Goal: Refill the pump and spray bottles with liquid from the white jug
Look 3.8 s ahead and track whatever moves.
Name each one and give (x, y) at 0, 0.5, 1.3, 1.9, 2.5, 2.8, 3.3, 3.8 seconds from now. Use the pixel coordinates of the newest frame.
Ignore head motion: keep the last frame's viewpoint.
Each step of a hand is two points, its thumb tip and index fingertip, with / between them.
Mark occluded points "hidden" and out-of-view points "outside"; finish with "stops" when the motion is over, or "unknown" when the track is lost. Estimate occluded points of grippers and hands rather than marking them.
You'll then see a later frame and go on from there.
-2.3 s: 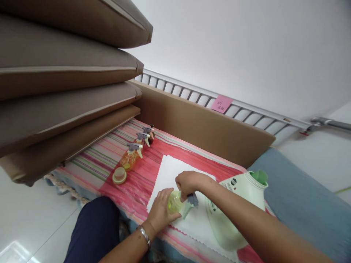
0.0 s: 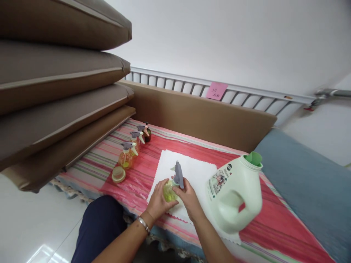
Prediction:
gray and green spray head: (179, 175) (179, 175) (181, 177) (182, 177) (178, 181) (176, 184) hidden hidden
right hand: (174, 185)/(175, 177) (175, 184)/(176, 177) (173, 184)/(175, 177) (193, 192)/(192, 188) (175, 181)/(162, 177) (175, 184)/(163, 172) (173, 181)/(161, 175) (174, 187)/(171, 182)

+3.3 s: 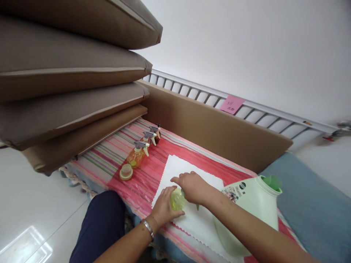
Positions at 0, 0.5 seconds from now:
right hand: (184, 189)/(172, 181) (185, 195)/(182, 189)

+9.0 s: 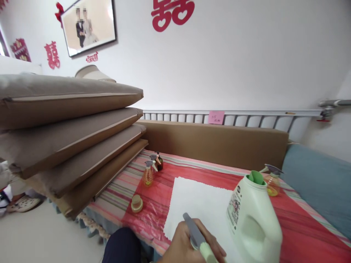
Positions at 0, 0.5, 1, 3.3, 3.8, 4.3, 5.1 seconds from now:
yellow translucent spray bottle: hidden hidden (207, 262) (209, 226) (206, 227) (203, 225) (203, 223)
gray and green spray head: (196, 235) (184, 231) (170, 214) (205, 216) (199, 228) (204, 243) (206, 242)
left hand: (222, 253)/(211, 248) (210, 240)/(202, 241) (188, 210)/(188, 221) (195, 214)/(203, 205) (193, 222)/(202, 215) (196, 234)/(212, 222) (193, 234)/(210, 225)

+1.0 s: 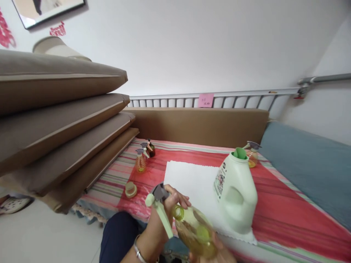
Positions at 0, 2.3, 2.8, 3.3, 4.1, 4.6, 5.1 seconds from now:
yellow translucent spray bottle: (195, 231) (197, 200) (195, 201) (193, 199) stops
gray and green spray head: (159, 197) (194, 192) (189, 202) (193, 214) (195, 213) stops
white jug with green spout: (235, 190) (235, 190) (235, 190) (235, 190) (234, 189) (241, 200) (253, 218)
left hand: (176, 191)/(176, 201) (185, 192)/(192, 183) (184, 199)/(191, 191) (186, 208)/(200, 196) (184, 208)/(198, 199) (187, 208)/(199, 199) (191, 207)/(200, 199)
right hand: (210, 229)/(193, 221) (192, 203)/(200, 191) (193, 207)/(199, 192) (195, 204)/(197, 193) (237, 192)/(240, 198) unknown

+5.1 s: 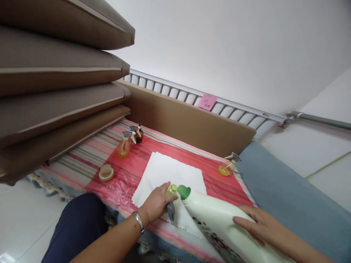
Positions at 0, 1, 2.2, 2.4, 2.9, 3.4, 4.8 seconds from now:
white jug with green spout: (230, 230) (236, 226) (240, 227) (240, 227) stops
right hand: (232, 215)/(239, 223) (226, 205)/(231, 214) (224, 203)/(234, 212) stops

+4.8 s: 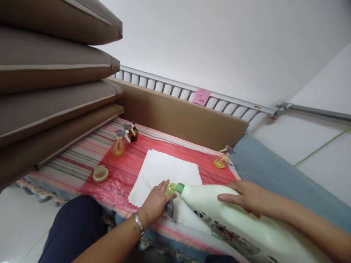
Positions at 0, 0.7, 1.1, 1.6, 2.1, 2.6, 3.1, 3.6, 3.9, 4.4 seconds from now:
white jug with green spout: (235, 218) (235, 218) (235, 218) (235, 217) (234, 217) (235, 217) (235, 218) (234, 222) (231, 228) (214, 185)
right hand: (217, 195)/(228, 202) (217, 194)/(228, 201) (218, 195)/(229, 202) (217, 195)/(228, 202) (217, 194)/(228, 202) (217, 195)/(227, 202) (218, 194)/(229, 201) (218, 197)/(231, 205) (220, 203)/(231, 213) (233, 183)/(231, 194)

